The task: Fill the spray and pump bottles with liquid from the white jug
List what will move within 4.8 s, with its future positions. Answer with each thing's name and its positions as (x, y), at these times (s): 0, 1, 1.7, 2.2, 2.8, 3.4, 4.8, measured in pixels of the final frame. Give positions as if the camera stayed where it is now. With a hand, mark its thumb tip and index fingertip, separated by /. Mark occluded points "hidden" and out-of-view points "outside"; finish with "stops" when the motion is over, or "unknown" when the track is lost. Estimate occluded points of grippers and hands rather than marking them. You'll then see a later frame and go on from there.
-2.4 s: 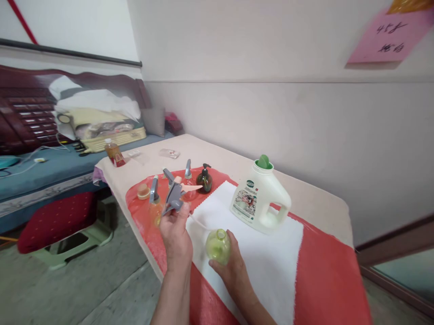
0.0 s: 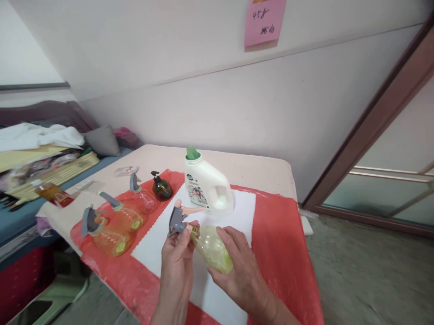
round yellow translucent bottle: (213, 248) (202, 252) (208, 261) (203, 259) (202, 254) (203, 252) (210, 258)
gray spray head with peach trigger: (178, 220) (166, 218) (176, 215) (171, 217) (164, 224) (166, 220) (173, 216)
left hand: (188, 227)/(188, 224) (177, 225)/(180, 227) (181, 226)/(183, 226) (175, 222)/(188, 224) (171, 224)/(180, 224) (174, 221)/(183, 224) (180, 223)/(189, 226)
right hand: (218, 262)/(218, 230) (204, 273)/(214, 236) (222, 243)/(198, 257) (217, 254)/(203, 248) (213, 267)/(211, 249) (210, 268)/(213, 243) (226, 237)/(204, 251)

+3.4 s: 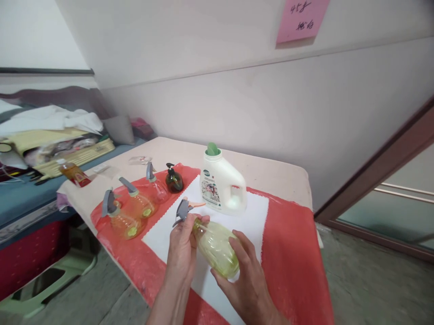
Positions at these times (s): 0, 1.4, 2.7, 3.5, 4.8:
gray spray head with peach trigger: (183, 210) (192, 208) (186, 209) stops
right hand: (222, 264)/(230, 240) (241, 236)/(216, 246) (236, 257)/(221, 236) (236, 243)/(212, 248) (232, 243)/(224, 243)

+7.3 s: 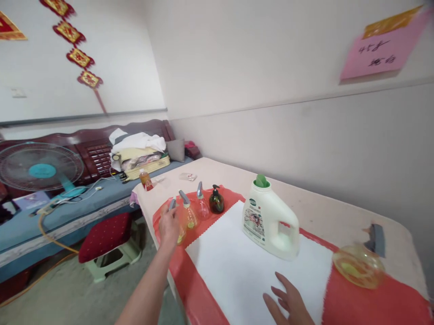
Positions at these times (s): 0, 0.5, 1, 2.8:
ribbed yellow translucent bottle: (180, 232) (269, 301) (262, 302) (253, 288)
gray spray head with pale yellow trigger: (172, 206) (239, 228) (237, 229) (180, 226)
left hand: (177, 214)/(179, 210) (238, 235)/(234, 222) (249, 241)/(252, 245) (180, 220)/(188, 226)

